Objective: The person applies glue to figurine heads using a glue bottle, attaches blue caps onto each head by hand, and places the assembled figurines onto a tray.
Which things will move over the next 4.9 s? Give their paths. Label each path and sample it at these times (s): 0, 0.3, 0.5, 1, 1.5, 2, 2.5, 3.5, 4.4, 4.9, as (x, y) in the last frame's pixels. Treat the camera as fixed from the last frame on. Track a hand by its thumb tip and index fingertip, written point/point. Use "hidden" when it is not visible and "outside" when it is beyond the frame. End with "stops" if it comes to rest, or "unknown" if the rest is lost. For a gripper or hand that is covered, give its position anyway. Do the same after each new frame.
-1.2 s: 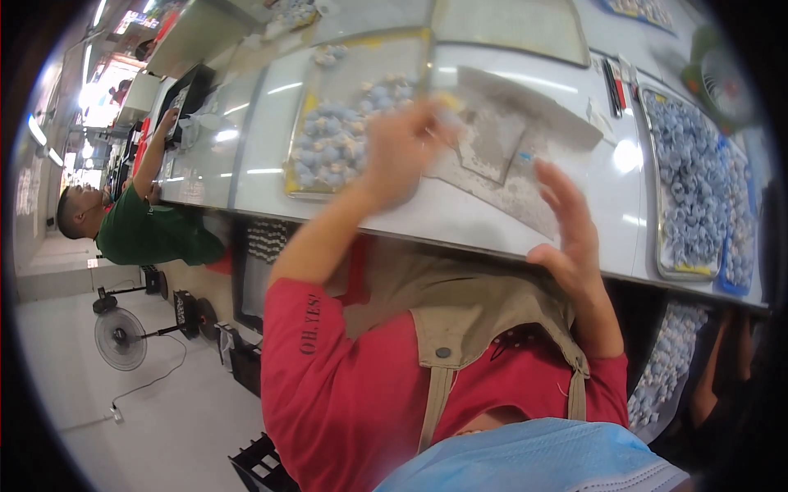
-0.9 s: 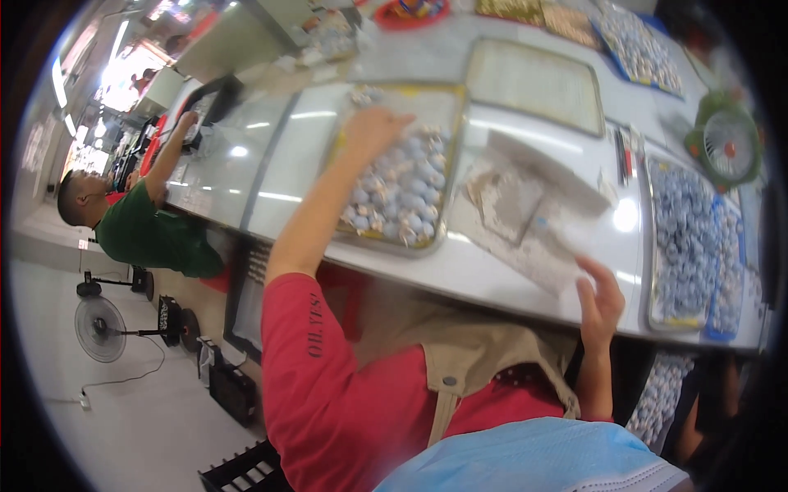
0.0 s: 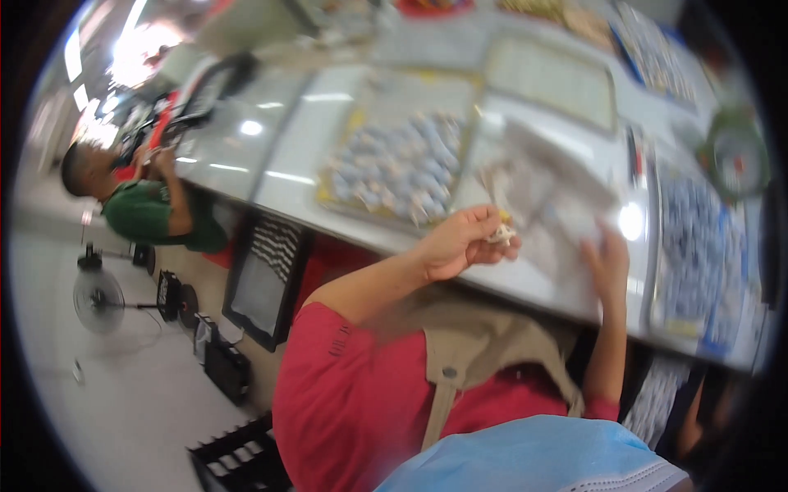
translucent glue bottle with blue tip: (582, 230) (587, 256) (591, 304) (579, 323) (577, 323) (578, 321) (579, 243) (571, 240) stops
cream and blue figurine head: (500, 232) (527, 291) (526, 300) (523, 297) (521, 295) (521, 294) (529, 294) (559, 288) (541, 285) (555, 307)
small blue figurine cap: hidden hidden hidden hidden hidden hidden hidden (562, 306) (541, 288) (554, 311)
left hand: (501, 219)/(510, 219) (530, 297)/(535, 282) (526, 308)/(532, 291) (525, 310)/(526, 287) (522, 308)/(523, 285) (521, 303)/(524, 282) (528, 305)/(535, 279) (558, 303)/(563, 272) (541, 294)/(548, 275) (551, 318)/(563, 300)
right hand: (586, 244)/(599, 220) (583, 264)/(591, 254) (591, 308)/(597, 298) (568, 327)/(590, 320) (566, 325)/(589, 319) (568, 322)/(588, 316) (581, 247)/(593, 241) (567, 311)/(566, 299) (552, 302)/(563, 286) (549, 325)/(557, 289)

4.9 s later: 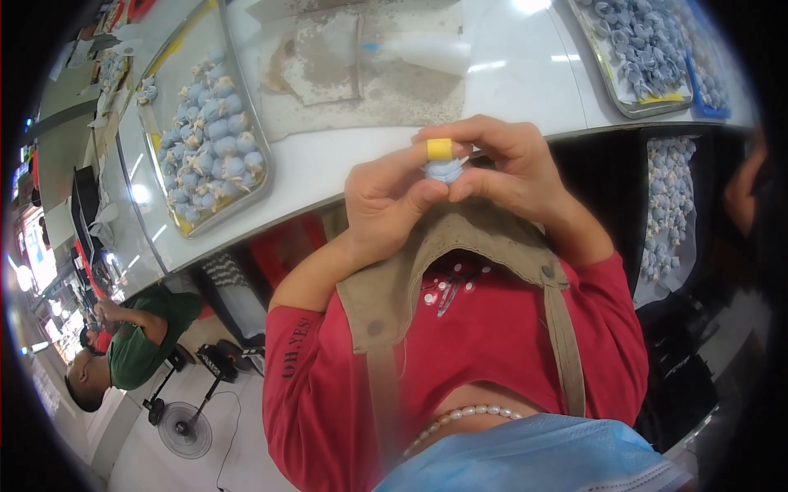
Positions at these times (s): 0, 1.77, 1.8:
translucent glue bottle with blue tip: (427, 53) (439, 48) (447, 47)
left hand: (440, 188)/(449, 147) (327, 132)/(361, 119) (356, 138)/(388, 126)
right hand: (450, 196)/(431, 135) (436, 67)/(447, 32) (436, 70)/(451, 37)

